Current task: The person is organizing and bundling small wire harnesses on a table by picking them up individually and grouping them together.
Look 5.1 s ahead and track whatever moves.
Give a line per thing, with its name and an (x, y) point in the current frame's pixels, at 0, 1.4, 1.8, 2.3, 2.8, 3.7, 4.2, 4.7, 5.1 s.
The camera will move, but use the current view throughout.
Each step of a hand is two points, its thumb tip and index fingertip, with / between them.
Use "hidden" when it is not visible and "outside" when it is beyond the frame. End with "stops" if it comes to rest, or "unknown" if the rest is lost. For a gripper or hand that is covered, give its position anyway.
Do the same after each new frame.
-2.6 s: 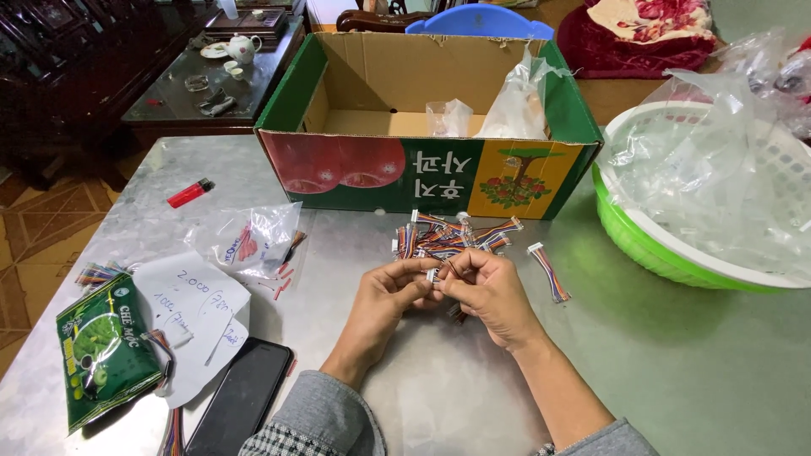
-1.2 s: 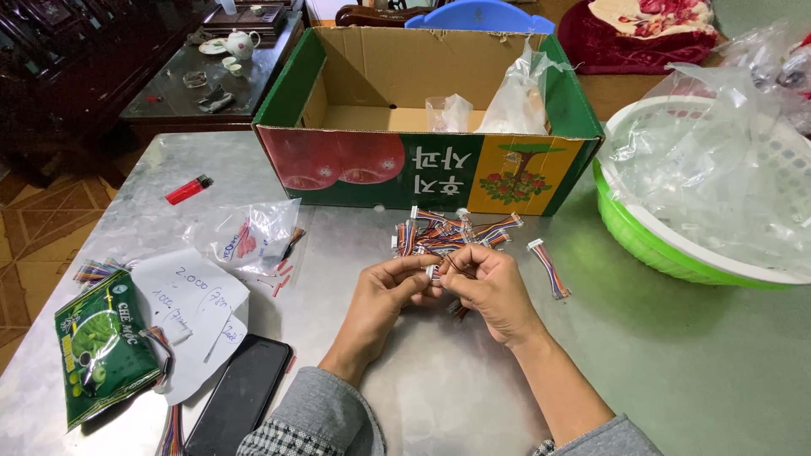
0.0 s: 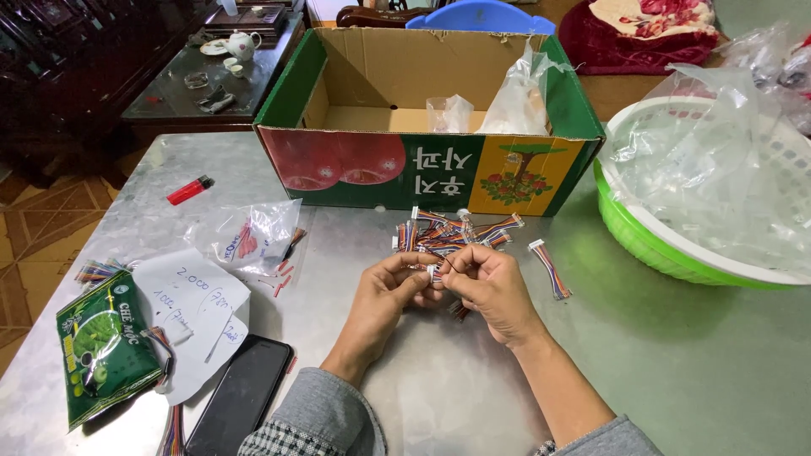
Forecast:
multicolored wire harness with white connectors: (438, 270) (438, 275) (437, 276) (437, 280) (506, 265) (538, 292) stops
multicolored wire harness with white connectors: hidden hidden hidden hidden hidden (457, 259) (441, 265) (467, 266) (449, 257)
left hand: (428, 275)/(436, 259) (429, 276)/(438, 263) (429, 275)/(437, 264) (430, 277)/(440, 265) (382, 247)/(396, 269) (448, 288)/(449, 284) (435, 275)/(434, 271) (451, 301)/(441, 292) (432, 272)/(438, 277)
right hand: (440, 279)/(454, 280) (443, 281)/(451, 281) (441, 283)/(447, 281) (439, 283)/(445, 279) (487, 276)/(490, 266) (448, 256)/(455, 251) (435, 262)/(439, 259) (449, 263)/(457, 266) (428, 265)/(437, 274)

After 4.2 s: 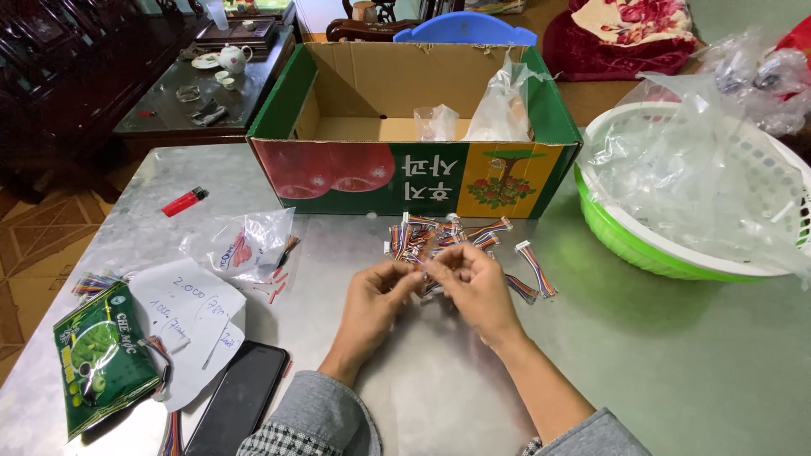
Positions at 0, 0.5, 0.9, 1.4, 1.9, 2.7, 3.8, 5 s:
multicolored wire harness with white connectors: (431, 267) (456, 267) (439, 259) (448, 259) (457, 255) (437, 269) stops
left hand: (426, 276)/(425, 273) (441, 301)/(431, 292) (423, 274)/(429, 279) (435, 297)/(427, 288) (426, 285)/(425, 278) (412, 266)/(417, 258) (421, 271)/(423, 267) (423, 284)/(428, 262)
right hand: (425, 264)/(430, 261) (439, 265)/(447, 268) (418, 267)/(428, 276) (434, 254)/(436, 254) (438, 263)/(445, 262) (423, 280)/(424, 273) (426, 275)/(432, 273) (431, 276)/(436, 275)

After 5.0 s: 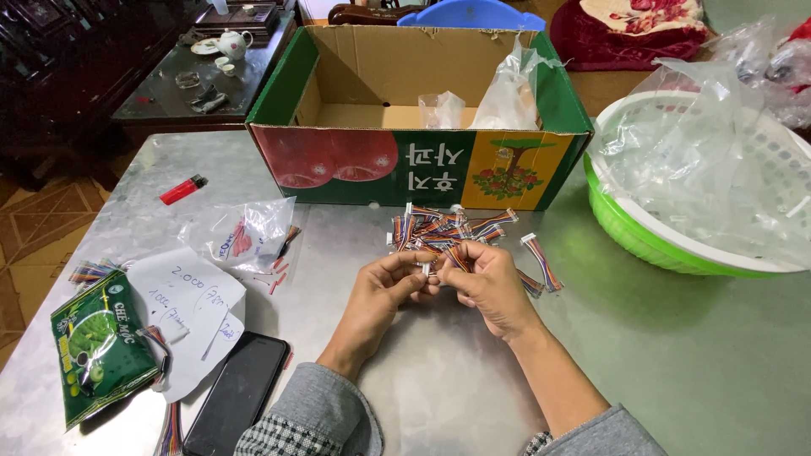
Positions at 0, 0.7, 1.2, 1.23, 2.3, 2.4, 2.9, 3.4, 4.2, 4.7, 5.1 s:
right hand: (435, 269)/(440, 267) (424, 283)/(432, 276) (434, 274)/(437, 267) (435, 274)/(437, 267) (425, 277)/(432, 271) (425, 278)/(431, 271) (422, 282)/(430, 273) (422, 284)/(431, 275) (431, 278)/(435, 268) (428, 277)/(436, 272) (432, 269)/(438, 270)

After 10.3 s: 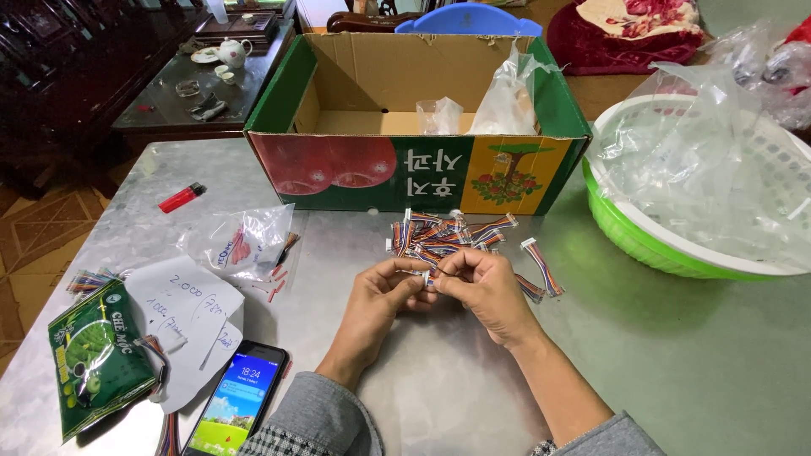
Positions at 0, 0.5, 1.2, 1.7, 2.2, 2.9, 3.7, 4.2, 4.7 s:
multicolored wire harness with white connectors: (432, 276) (428, 275) (429, 274) (428, 276) (429, 282) (429, 283) (510, 252) (518, 265) (518, 265)
left hand: (421, 279)/(428, 265) (422, 273)/(426, 264) (422, 275)/(429, 265) (419, 278)/(428, 263) (422, 279)/(431, 265) (423, 279)/(433, 266) (387, 253)/(378, 232) (395, 258)/(392, 240) (440, 287)/(429, 274)
right hand: (433, 282)/(442, 280) (430, 282)/(436, 277) (432, 278)/(443, 275) (434, 281)/(443, 279) (433, 277)/(441, 278) (430, 286)/(439, 283) (491, 250)/(494, 243) (453, 277)/(452, 270) (437, 275)/(445, 275)

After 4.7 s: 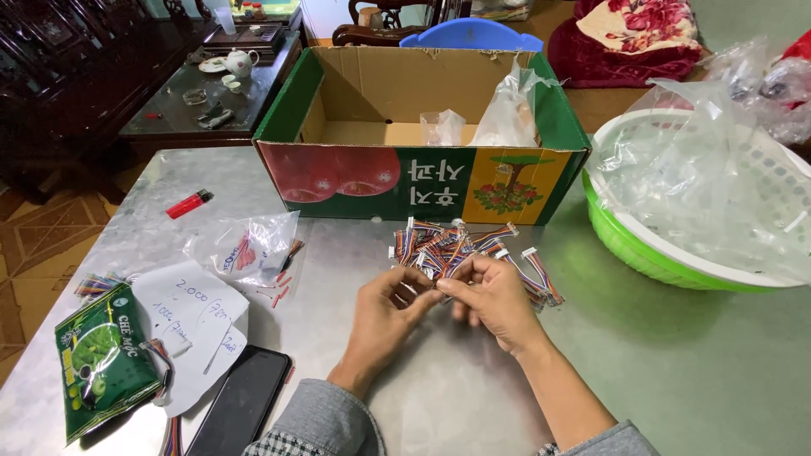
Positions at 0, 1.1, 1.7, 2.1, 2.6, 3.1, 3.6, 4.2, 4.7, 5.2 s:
multicolored wire harness with white connectors: (446, 275) (443, 276) (464, 254) (459, 262) (462, 267) (442, 270) (444, 279) (438, 274) (443, 274) (445, 274)
left hand: (444, 295)/(433, 282) (418, 282)/(427, 277) (414, 300)/(412, 293) (411, 292)/(408, 289) (422, 278)/(427, 272) (417, 276)/(425, 263) (418, 278)/(425, 268) (423, 281)/(429, 272) (429, 285)/(431, 274) (427, 289)/(431, 270)
right hand: (441, 283)/(448, 284) (438, 267)/(443, 265) (459, 262)/(458, 262) (455, 273)/(454, 266) (441, 278)/(446, 272) (428, 286)/(432, 280) (430, 291)/(432, 282) (431, 285)/(434, 284) (435, 283)/(443, 282) (438, 291)/(444, 286)

